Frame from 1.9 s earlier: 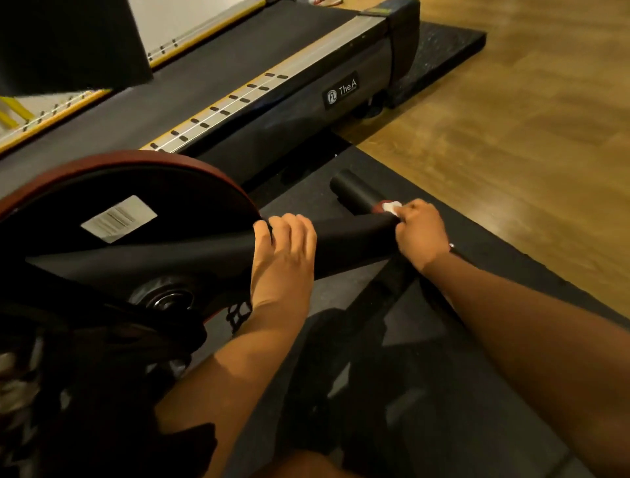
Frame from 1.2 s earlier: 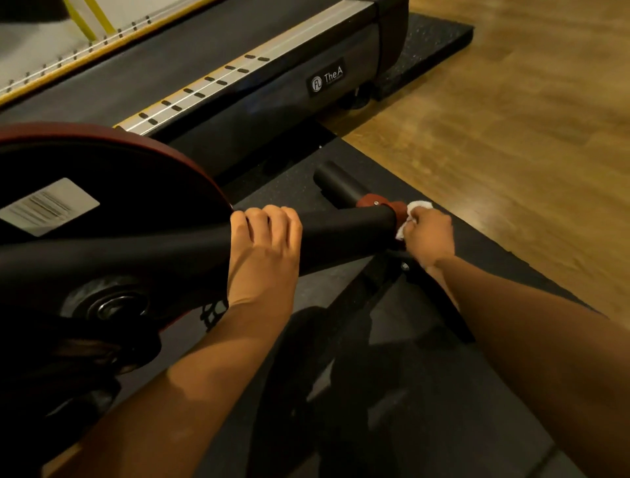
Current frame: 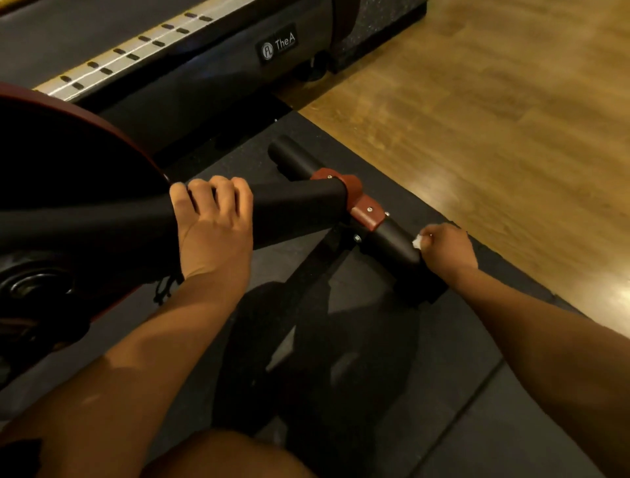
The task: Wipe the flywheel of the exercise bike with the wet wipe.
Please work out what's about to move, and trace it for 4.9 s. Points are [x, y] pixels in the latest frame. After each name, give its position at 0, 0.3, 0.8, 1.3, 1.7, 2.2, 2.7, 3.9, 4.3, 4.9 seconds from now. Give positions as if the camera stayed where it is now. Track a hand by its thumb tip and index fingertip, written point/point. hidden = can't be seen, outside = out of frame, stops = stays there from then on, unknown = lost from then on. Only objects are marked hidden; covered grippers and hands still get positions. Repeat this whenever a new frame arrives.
white wet wipe: [418, 241] [391, 229] [382, 242] [375, 235] [423, 284] [369, 200] [350, 229] [367, 207] [381, 200] [414, 234]
left hand: [232, 251]/[225, 180] [232, 252]/[228, 181] [231, 249]/[227, 183] [234, 252]/[231, 182] [234, 247]/[230, 182] [239, 249]/[232, 183] [240, 246]/[234, 179] stops
right hand: [427, 235]/[421, 238] [380, 258]/[390, 220] [379, 248]/[387, 218] [363, 250]/[389, 224] [421, 294]/[435, 260] [375, 214]/[380, 179] [351, 221]/[370, 191] [356, 207]/[365, 203] [383, 201]/[376, 201] [421, 245]/[418, 249]

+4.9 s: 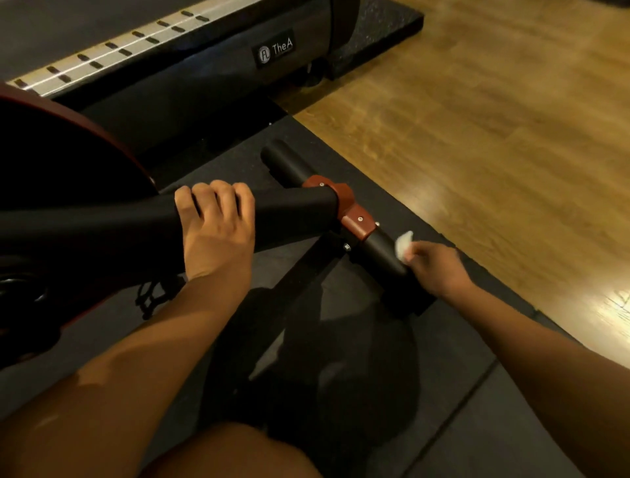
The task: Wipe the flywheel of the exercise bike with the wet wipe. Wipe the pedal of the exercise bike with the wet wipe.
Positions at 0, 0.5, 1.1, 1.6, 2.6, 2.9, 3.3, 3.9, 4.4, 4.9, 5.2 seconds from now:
white wet wipe: [404, 245] [406, 291] [387, 258] [402, 275] [159, 351] outside hidden hidden outside outside outside
right hand: [410, 257]/[407, 260] [417, 318]/[409, 303] [375, 270]/[393, 242] [390, 293]/[419, 267] [132, 401]/[128, 406] outside unknown

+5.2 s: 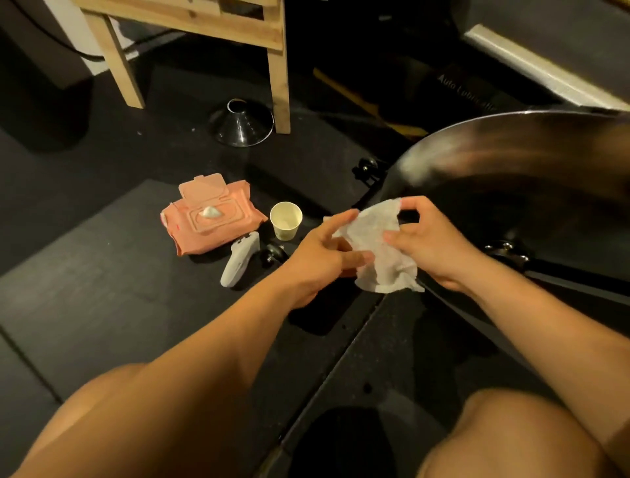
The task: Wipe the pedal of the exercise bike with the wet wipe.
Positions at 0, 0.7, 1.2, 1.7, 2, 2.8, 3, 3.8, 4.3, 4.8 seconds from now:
white wet wipe: [379, 246] [327, 256] [297, 266] [288, 276] [335, 226] [323, 239] [292, 278] [281, 295] [289, 267] [266, 298]
left hand: [370, 258]/[365, 217] [296, 262]/[292, 253] [285, 302]/[287, 274] [286, 308]/[290, 277] [286, 305]/[277, 274] [323, 311]/[278, 271] [323, 318]/[281, 271] [287, 341]/[261, 277] [284, 339]/[261, 279] [270, 340]/[248, 283]
right hand: [382, 235]/[385, 205] [351, 254]/[355, 256] [313, 304]/[305, 278] [310, 306]/[290, 287] [341, 244]/[335, 225] [328, 257]/[328, 239] [322, 294]/[313, 276] [306, 316]/[290, 298] [296, 271]/[304, 265] [258, 297]/[274, 298]

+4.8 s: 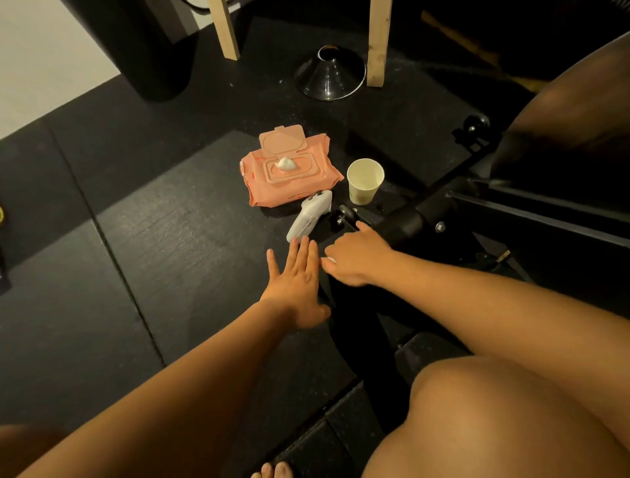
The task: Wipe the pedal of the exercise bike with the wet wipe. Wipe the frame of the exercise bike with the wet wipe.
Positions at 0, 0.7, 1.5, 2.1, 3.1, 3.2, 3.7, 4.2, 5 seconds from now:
white wet wipe: [331, 260] [425, 239] [430, 237] [360, 244] [382, 218] [357, 252] outside hidden hidden
left hand: [328, 305]/[314, 240] [353, 301]/[357, 233] [347, 300]/[360, 233] [343, 299]/[361, 236] [361, 287]/[353, 233] [359, 267]/[357, 235] unknown
right hand: [322, 257]/[339, 263] [415, 257]/[414, 252] [458, 228]/[439, 224] [376, 286]/[373, 250] [395, 253]/[379, 244] [373, 269]/[361, 271] outside unknown

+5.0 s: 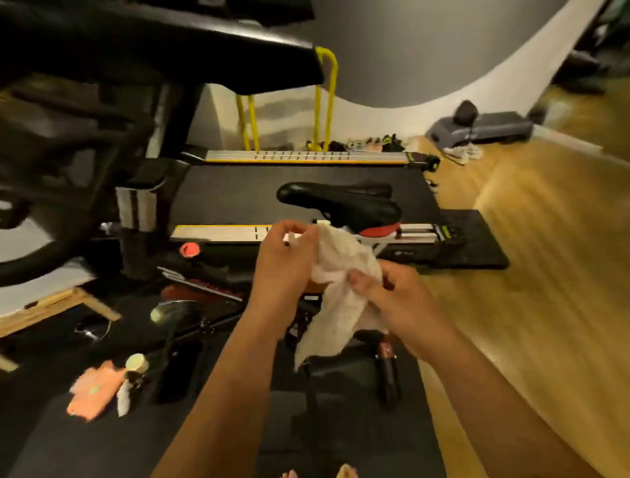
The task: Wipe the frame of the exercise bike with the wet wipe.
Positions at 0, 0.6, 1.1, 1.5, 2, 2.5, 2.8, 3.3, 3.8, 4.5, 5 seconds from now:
white wet wipe: [337, 291] outside outside [618, 170] [514, 116] [447, 136] [409, 134] [340, 136] [276, 138] [214, 168] [191, 185]
left hand: [317, 222]/[313, 226] outside outside [608, 155]/[607, 160] [488, 104]/[492, 106] [426, 126]/[417, 124] [422, 105]/[392, 113] [349, 125]/[325, 130] [298, 150]/[281, 159] [179, 160]/[147, 160] unknown
right hand: [346, 271]/[340, 275] outside outside outside [524, 91]/[512, 106] [443, 113]/[437, 128] [410, 108]/[399, 122] [330, 134]/[326, 145] [271, 126]/[266, 130] [208, 154]/[202, 163] unknown

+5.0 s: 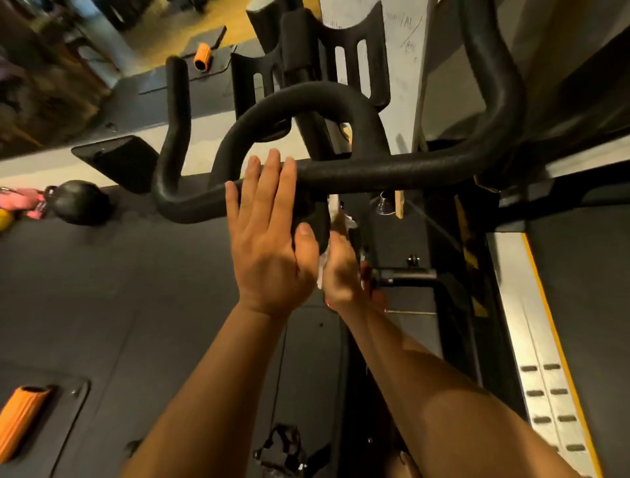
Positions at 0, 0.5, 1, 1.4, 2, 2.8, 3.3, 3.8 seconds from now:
white wet wipe: [381, 280] [351, 252] [327, 231] [330, 215] [336, 214] [348, 231] [360, 237] [351, 235]

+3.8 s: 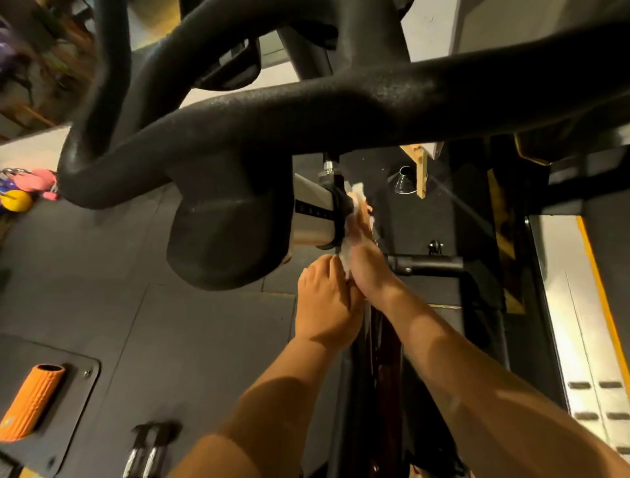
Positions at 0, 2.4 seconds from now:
white wet wipe: [354, 222] [376, 293]
left hand: [357, 274]/[352, 273] [351, 283]/[350, 238]
right hand: [340, 217]/[338, 202] [363, 291]/[374, 272]

